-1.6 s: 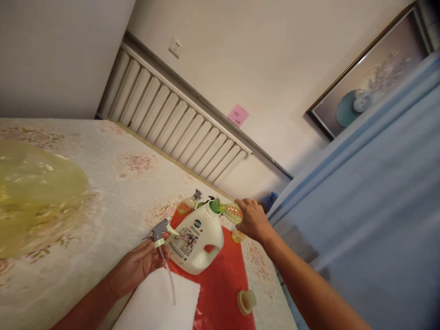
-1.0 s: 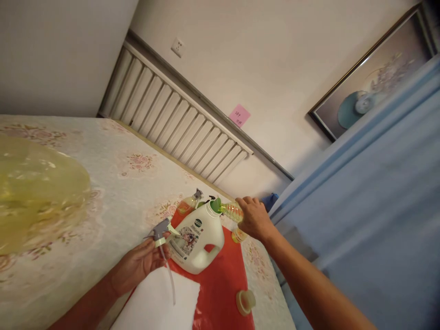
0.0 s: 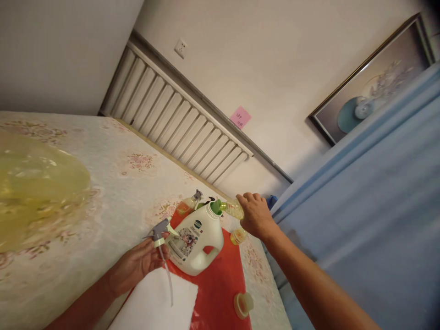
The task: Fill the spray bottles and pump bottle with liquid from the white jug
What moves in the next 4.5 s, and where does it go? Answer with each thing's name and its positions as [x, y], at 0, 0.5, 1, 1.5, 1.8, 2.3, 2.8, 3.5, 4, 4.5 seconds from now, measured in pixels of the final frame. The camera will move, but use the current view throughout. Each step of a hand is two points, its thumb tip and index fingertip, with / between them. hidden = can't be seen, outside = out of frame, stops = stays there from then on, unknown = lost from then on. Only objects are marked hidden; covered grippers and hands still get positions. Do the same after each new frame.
clear yellowish ribbed spray bottle: [234, 209] [233, 208] [231, 207] [230, 207] [232, 209] [236, 221] [238, 296] [242, 317] outside outside
grey spray head with pale green trigger: [161, 229] [161, 230] [161, 230] [161, 231] [155, 235] [141, 239] [164, 193] [191, 215] [202, 250] [199, 269]
left hand: [158, 242]/[167, 235] [158, 242]/[167, 235] [158, 241]/[168, 235] [158, 242]/[168, 236] [156, 248]/[165, 241] [152, 262]/[160, 252] [207, 234]/[209, 220] [246, 265]/[240, 248] [255, 303]/[251, 285] [249, 316]/[248, 296]
right hand: [248, 216]/[237, 198] [247, 212]/[235, 195] [246, 209]/[233, 196] [244, 209]/[232, 196] [244, 215]/[234, 198] [239, 227]/[239, 208] [226, 302]/[232, 273] outside/[232, 285] outside/[224, 299] outside/[223, 302]

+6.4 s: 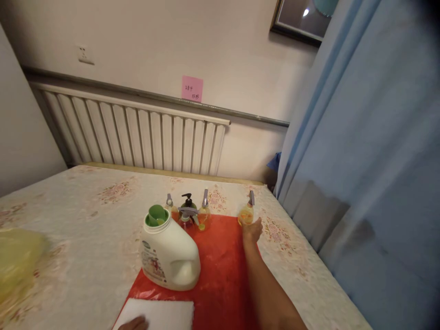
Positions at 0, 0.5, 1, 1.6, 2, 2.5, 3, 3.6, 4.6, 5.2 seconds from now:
yellow ribbed spray bottle: [246, 216] [250, 215] [272, 210] outside outside outside outside outside outside outside
grey spray head with pink trigger: [252, 199] [256, 198] [285, 186] [235, 314] outside outside outside outside hidden outside
right hand: [242, 218]/[258, 217] [245, 213]/[253, 213] [266, 209]/[276, 206] outside/[218, 320] outside outside outside outside outside outside/[201, 302]

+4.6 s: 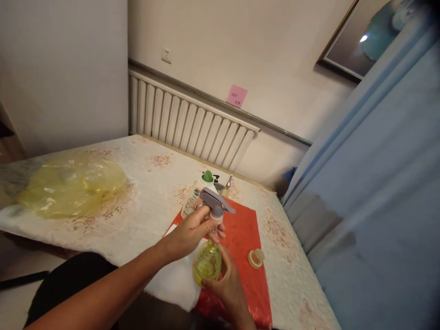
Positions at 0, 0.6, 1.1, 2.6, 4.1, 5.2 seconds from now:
yellow ribbed spray bottle: [208, 262] [222, 243] [230, 192] [224, 182] [222, 177] [219, 175]
grey spray head with pink trigger: [216, 204] [159, 187] [170, 206] stops
left hand: [220, 210]/[218, 216] [167, 193]/[171, 189] [174, 210]/[181, 209] stops
right hand: [206, 281]/[214, 243] [220, 257]/[225, 229] [227, 199]/[230, 182] [231, 190]/[225, 175] [233, 180]/[223, 168] [230, 178]/[220, 167]

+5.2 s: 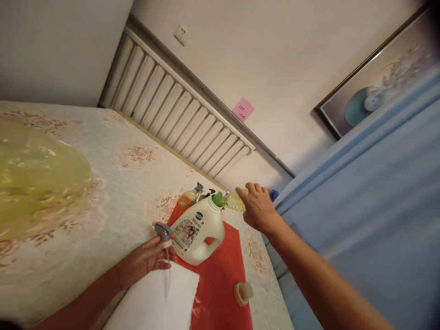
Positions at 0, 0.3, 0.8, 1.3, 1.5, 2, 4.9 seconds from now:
yellow ribbed spray bottle: [236, 201] [235, 201] [235, 204] [230, 261] [221, 300] hidden [217, 226]
grey spray head with pink trigger: [164, 232] [163, 231] [160, 235] [155, 227] [182, 220] [219, 241] [226, 213]
left hand: [169, 242]/[177, 236] [169, 242]/[177, 236] [165, 245]/[171, 238] [168, 240]/[172, 229] [200, 234]/[200, 220] [233, 260]/[229, 247] [171, 302]/[170, 286]
right hand: [250, 208]/[237, 191] [250, 208]/[237, 191] [248, 213]/[238, 194] [226, 274]/[228, 244] [216, 320]/[219, 279] unknown

